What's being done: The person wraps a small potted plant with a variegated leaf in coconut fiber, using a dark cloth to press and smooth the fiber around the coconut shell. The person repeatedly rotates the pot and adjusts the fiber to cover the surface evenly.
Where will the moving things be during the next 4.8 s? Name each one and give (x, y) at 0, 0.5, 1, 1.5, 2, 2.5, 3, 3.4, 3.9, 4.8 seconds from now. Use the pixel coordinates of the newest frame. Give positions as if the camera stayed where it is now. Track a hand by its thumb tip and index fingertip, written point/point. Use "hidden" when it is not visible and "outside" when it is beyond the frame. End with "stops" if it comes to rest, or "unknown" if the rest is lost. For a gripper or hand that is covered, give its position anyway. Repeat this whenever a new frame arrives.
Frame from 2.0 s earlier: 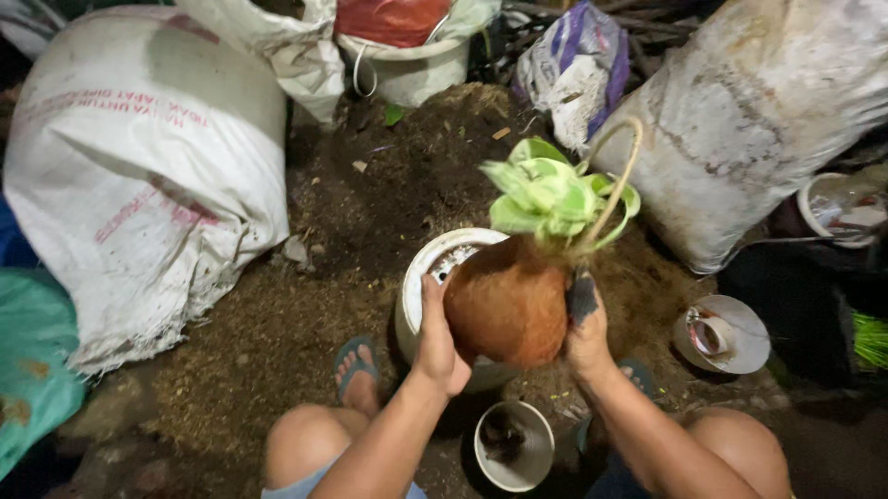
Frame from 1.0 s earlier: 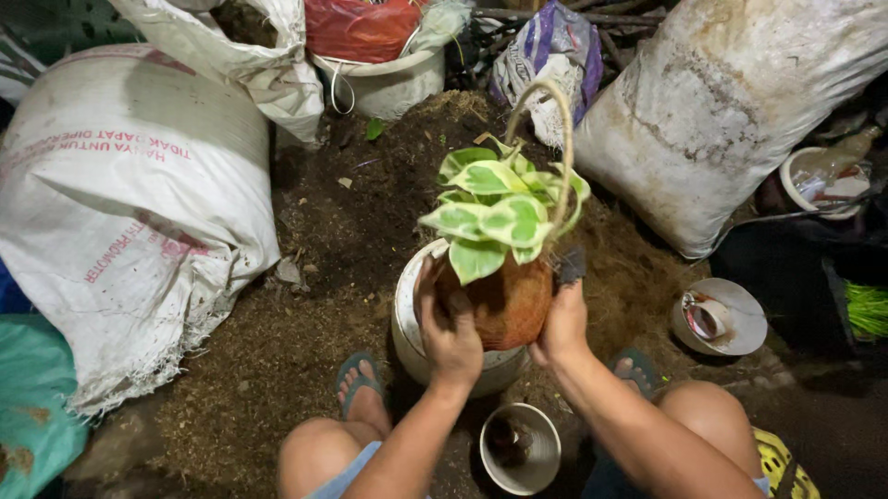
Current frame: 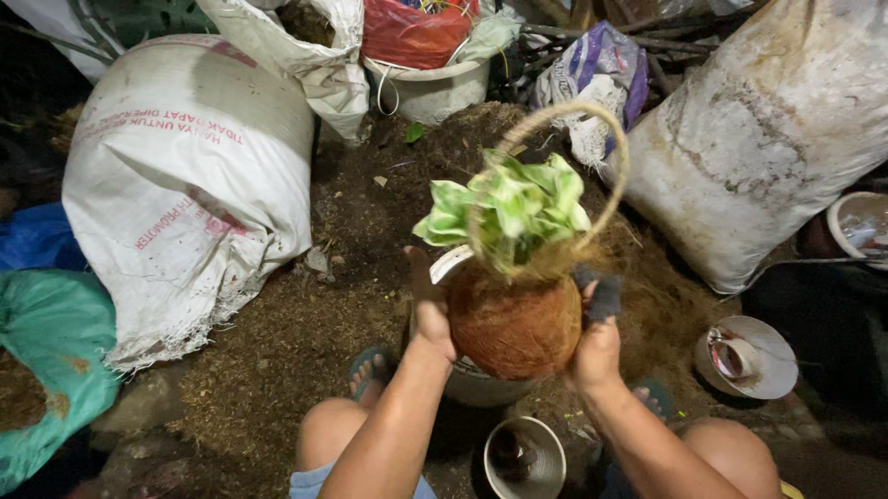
variegated plant in coconut fiber ball with rope handle: (513, 288) (533, 277) (534, 273) (512, 271) (511, 275) (504, 263) (494, 345) (450, 270) (450, 288) (457, 272)
left hand: (411, 256)/(485, 258) (440, 280)/(444, 249) (499, 335)/(459, 259) (463, 288)/(471, 253) (463, 299)/(474, 257) (428, 303)/(451, 274) (491, 340)/(491, 328) (458, 271)/(447, 253) (463, 310)/(448, 279) (459, 307)/(429, 274)
right hand: (598, 291)/(568, 277) (613, 280)/(552, 276) (609, 291)/(586, 291) (616, 299)/(575, 259) (516, 341)/(570, 261) (579, 291)/(557, 262) (546, 317)/(513, 311) (702, 237)/(677, 231) (680, 257)/(682, 255) (641, 292)/(629, 283)

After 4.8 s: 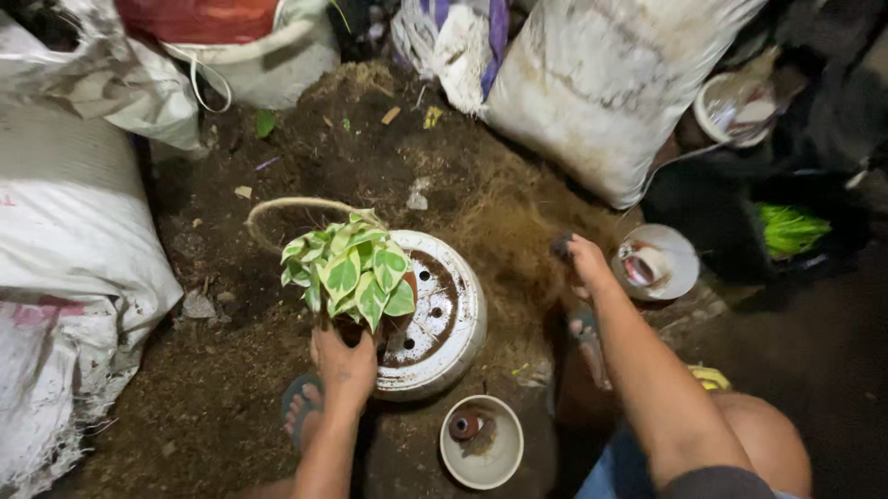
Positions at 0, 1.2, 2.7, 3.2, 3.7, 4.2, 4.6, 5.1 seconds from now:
tuft of brown coconut fiber: (552, 249) (484, 334) (472, 362) (484, 367) (651, 250) (603, 277) (606, 271) (610, 212)
left hand: (371, 324)/(325, 297) (460, 344)/(454, 324) (463, 361)/(441, 322) (476, 375)/(464, 344) (440, 378)/(437, 354) (413, 418)/(412, 388) (422, 400)/(422, 372) (447, 362)/(442, 337)
right hand: (559, 240)/(547, 232) (508, 331)/(500, 322) (494, 357)/(490, 334) (498, 364)/(491, 353) (658, 248)/(663, 234) (602, 278)/(620, 280) (604, 273)/(603, 266) (634, 227)/(614, 194)

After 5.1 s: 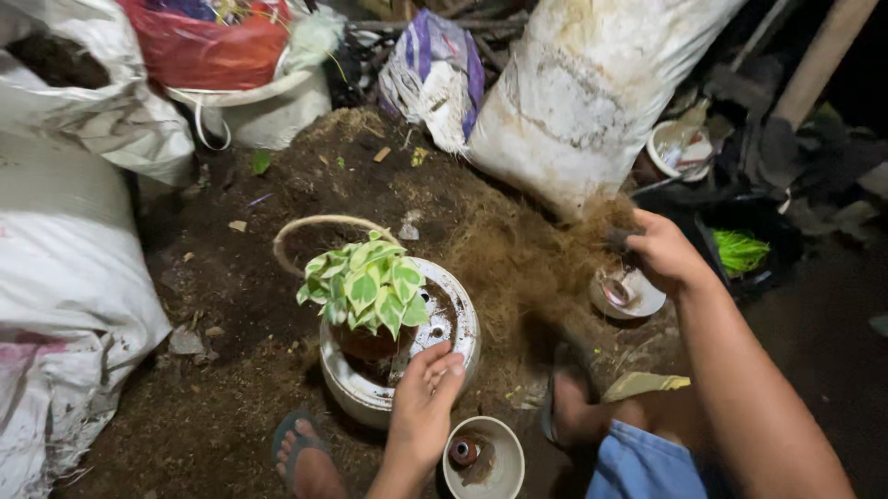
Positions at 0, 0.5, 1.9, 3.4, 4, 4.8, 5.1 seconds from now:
variegated plant in coconut fiber ball with rope handle: (369, 302) (369, 302) (369, 302) (369, 302) (378, 303) (430, 359) (418, 365)
tuft of brown coconut fiber: (599, 233) (539, 340) (567, 291) (537, 296) (554, 289) (468, 398) (454, 428)
left hand: (456, 368)/(450, 346) (524, 346)/(512, 319) (525, 364)/(493, 326) (469, 375)/(437, 372) (372, 300)/(359, 285) (427, 352)/(425, 332) (387, 359)/(389, 339)
right hand: (622, 246)/(603, 217) (566, 343)/(537, 312) (593, 288)/(550, 268) (564, 301)/(550, 287) (573, 296)/(560, 274) (515, 393)/(489, 353) (495, 432)/(474, 400)

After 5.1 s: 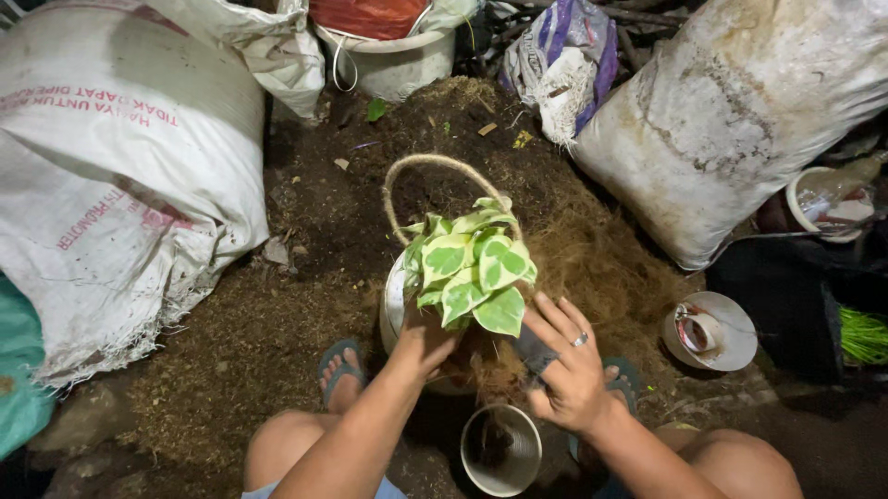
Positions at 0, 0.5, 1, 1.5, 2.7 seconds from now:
variegated plant in coconut fiber ball with rope handle: (472, 305) (468, 306) (481, 306) (493, 301) (500, 305)
tuft of brown coconut fiber: (497, 360) (491, 364) (506, 358) (522, 347) (510, 353)
left hand: (438, 302)/(441, 288) (466, 314)/(458, 291) (469, 308)/(464, 282) (477, 344)/(478, 312) (486, 346)/(483, 330)
right hand: (533, 376)/(522, 338) (527, 377)/(504, 333) (575, 336)/(573, 298) (504, 365)/(530, 292) (485, 382)/(512, 301)

